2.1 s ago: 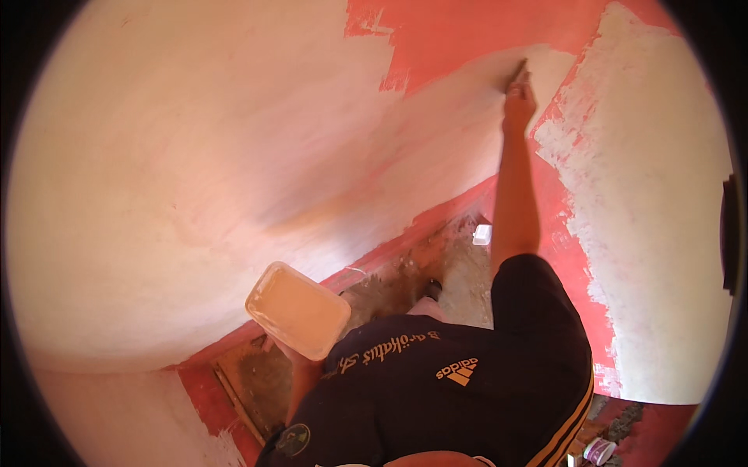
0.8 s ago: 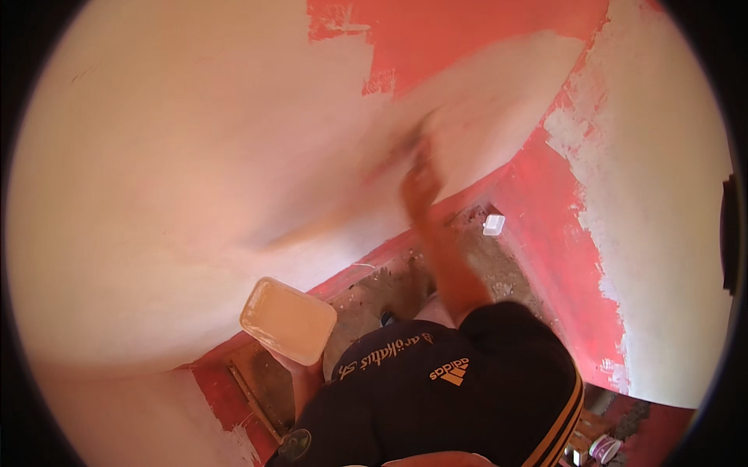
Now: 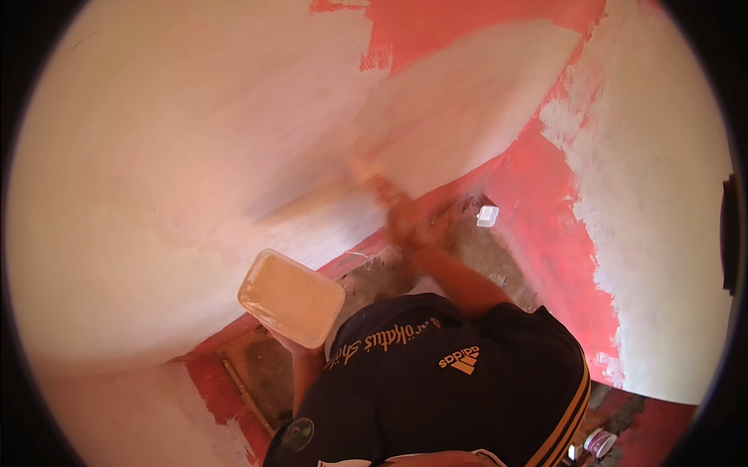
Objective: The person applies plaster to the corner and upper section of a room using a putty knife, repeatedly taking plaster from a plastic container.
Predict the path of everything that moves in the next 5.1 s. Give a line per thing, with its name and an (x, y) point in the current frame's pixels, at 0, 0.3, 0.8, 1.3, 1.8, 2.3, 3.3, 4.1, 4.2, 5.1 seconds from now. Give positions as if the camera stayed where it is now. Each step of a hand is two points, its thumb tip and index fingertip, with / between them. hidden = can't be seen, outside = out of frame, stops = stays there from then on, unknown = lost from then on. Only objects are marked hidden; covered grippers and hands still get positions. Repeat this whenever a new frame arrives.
rectangular plastic plaster container: (291, 298) (294, 290) (295, 289) (307, 284) (309, 285) (312, 293) (301, 298) (299, 304) (300, 300) (361, 302)
wide putty knife with dark red grip: (368, 177) (529, 67) (480, 95) (292, 113) (313, 105) (510, 50) (519, 97) (505, 94) (474, 107) (467, 178)
left hand: (260, 316)/(278, 287) (262, 312)/(277, 281) (271, 315)/(278, 284) (270, 306)/(282, 271) (272, 311)/(281, 271) (271, 312)/(289, 276) (269, 311)/(286, 283) (264, 316)/(289, 288) (263, 316)/(287, 288) (310, 323)/(333, 274)
right hand: (398, 189)/(391, 174) (525, 83)/(533, 73) (475, 101)/(473, 84) (344, 135)/(326, 108) (335, 123)/(324, 88) (493, 75)/(499, 58) (514, 126)/(514, 111) (494, 126)/(501, 115) (469, 133)/(478, 119) (472, 200)/(472, 181)

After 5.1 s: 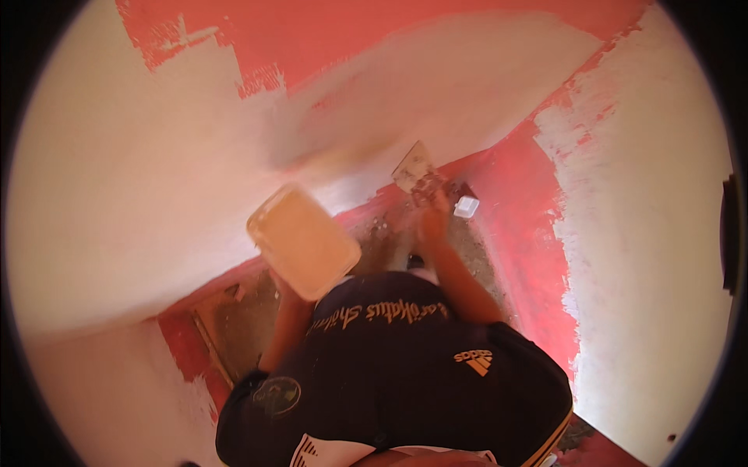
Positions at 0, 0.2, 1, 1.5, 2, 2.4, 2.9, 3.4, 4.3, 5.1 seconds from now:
rectangular plastic plaster container: (303, 242) (338, 229) (414, 197) (421, 195) (419, 189) (410, 193) (404, 195) (405, 192) (417, 198) (417, 195)
wide putty knife with dark red grip: (418, 174) (450, 177) (437, 179) (431, 177) (422, 179) (415, 183) (423, 161) (429, 146) (459, 146) (493, 134)
left hand: (269, 247)/(290, 222) (302, 225)/(325, 202) (374, 189)/(405, 162) (381, 191)/(410, 164) (377, 187)/(407, 160) (363, 196)/(398, 165) (362, 199)/(388, 166) (364, 190)/(385, 159) (375, 184)/(407, 159) (403, 182)/(408, 157)
right hand: (420, 192)/(422, 177) (467, 192)/(466, 180) (449, 174)/(440, 141) (436, 173)/(423, 147) (426, 174)/(411, 147) (421, 172)/(407, 148) (437, 147)/(428, 126) (450, 146)/(442, 123) (483, 154)/(486, 125) (518, 145)/(514, 124)

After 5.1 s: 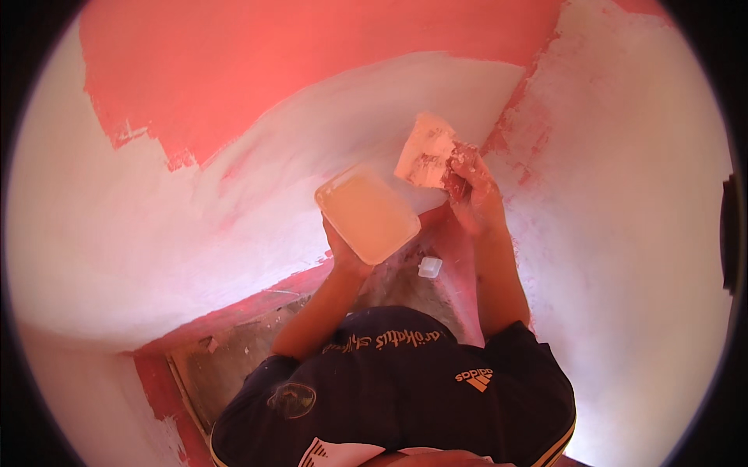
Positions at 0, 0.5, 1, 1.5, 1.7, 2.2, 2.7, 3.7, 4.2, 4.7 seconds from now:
rectangular plastic plaster container: (367, 214) (359, 225) (326, 253) (321, 259) (327, 260) (322, 261) (319, 261) (315, 269) stops
wide putty knife with dark red grip: (435, 154) (542, 64) (499, 57) (510, 57) (511, 52) (454, 53) (439, 60) (458, 94) (441, 85) (417, 98)
left hand: (354, 200)/(359, 180) (348, 220)/(354, 204) (329, 254)/(324, 232) (317, 263)/(311, 239) (308, 263)/(317, 239) (314, 263)/(313, 239) (300, 264)/(310, 240) (288, 273)/(305, 245) stops
right hand: (457, 160)/(453, 145) (547, 69)/(549, 63) (492, 69)/(492, 66) (503, 68)/(506, 57) (500, 60)/(503, 51) (464, 73)/(461, 68) (472, 81)/(472, 70) (458, 105)/(459, 91) (448, 101)/(446, 90) (422, 117)/(424, 101)

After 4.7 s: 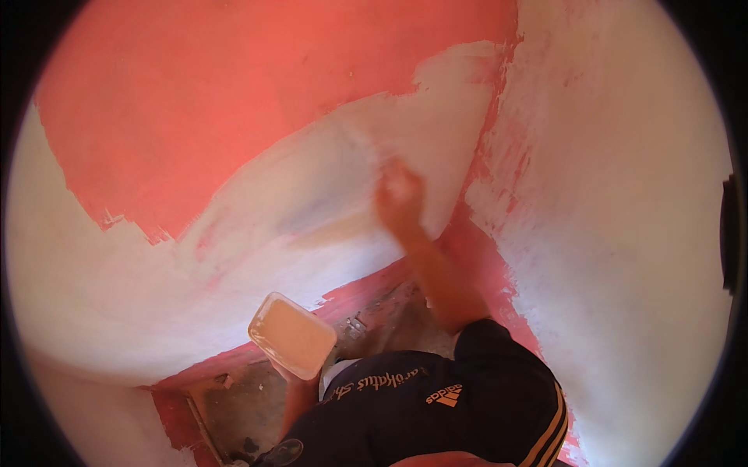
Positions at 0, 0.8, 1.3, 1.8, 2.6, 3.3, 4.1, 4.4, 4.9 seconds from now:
rectangular plastic plaster container: (292, 336) (295, 335) (293, 336) (296, 338) (288, 339) (260, 336) (246, 343) (253, 345) (271, 339)
wide putty knife with dark red grip: (372, 149) (465, 91) (405, 92) (354, 114) (462, 120) (467, 129) (230, 256) (386, 189) (412, 206)
left hand: (267, 343)/(281, 317) (268, 343)/(283, 315) (269, 343)/(285, 319) (269, 343)/(284, 317) (259, 344)/(275, 316) (234, 337)/(252, 317) (220, 346)/(237, 324) (226, 351)/(240, 331) (242, 342)/(261, 322)
right hand: (382, 171)/(380, 151) (457, 98)/(459, 85) (405, 128)/(400, 106) (358, 152)/(354, 127) (466, 139)/(461, 128) (457, 136)/(458, 133) (258, 280)/(245, 266) (389, 208)/(396, 193) (426, 217)/(422, 207)

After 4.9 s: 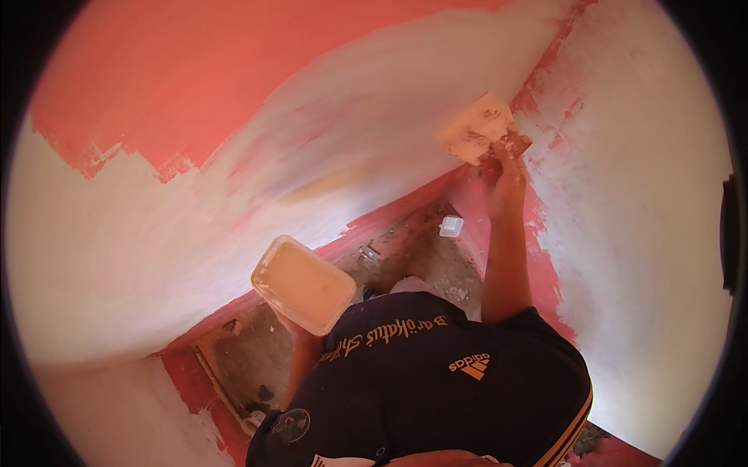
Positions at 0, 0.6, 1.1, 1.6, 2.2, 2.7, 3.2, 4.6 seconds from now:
rectangular plastic plaster container: (304, 285) (338, 291) (296, 296) (254, 306) (244, 311) (234, 321) (230, 319) (275, 280)
wide putty knife with dark red grip: (482, 133) (548, 74) (422, 89) (389, 97) (328, 126) (392, 103) (441, 100) (420, 167)
left hand: (269, 294)/(290, 266) (302, 301)/(320, 272) (265, 312)/(281, 285) (224, 312)/(245, 288) (216, 318)/(235, 294) (208, 327)/(226, 303) (206, 325)/(221, 302) (241, 273)/(260, 252)
right hand: (498, 148)/(492, 136) (543, 74)/(543, 81) (408, 109)/(413, 102) (375, 127)/(386, 114) (325, 151)/(328, 129) (386, 130)/(396, 111) (431, 116)/(443, 101) (437, 187)/(447, 162)

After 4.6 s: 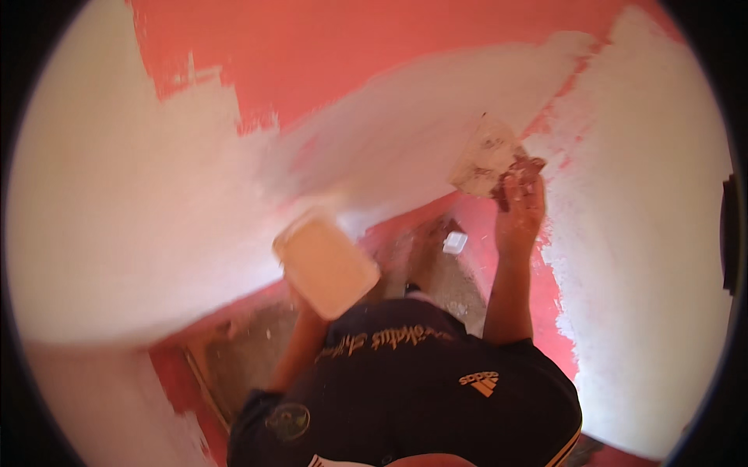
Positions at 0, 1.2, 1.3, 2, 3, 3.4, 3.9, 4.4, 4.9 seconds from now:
rectangular plastic plaster container: (326, 264) (459, 193) (459, 192) (454, 192) (460, 191) (464, 193) (470, 183) (462, 182) (422, 214)
wide putty knife with dark red grip: (496, 162) (463, 176) (462, 176) (466, 177) (493, 147) (511, 150) (539, 136) (546, 110) (562, 37)
left hand: (287, 253)/(314, 232) (422, 181)/(454, 159) (421, 182)/(454, 160) (410, 189)/(444, 163) (414, 179)/(456, 159) (424, 186)/(459, 168) (438, 180)/(463, 162) (428, 183)/(449, 162) (384, 211)/(411, 190)
right hand: (510, 178)/(516, 161) (470, 178)/(458, 160) (470, 179)/(457, 160) (473, 162)/(460, 154) (513, 152)/(509, 136) (533, 155)/(529, 147) (562, 140)/(558, 124) (568, 113)/(562, 99) (534, 36)/(545, 21)

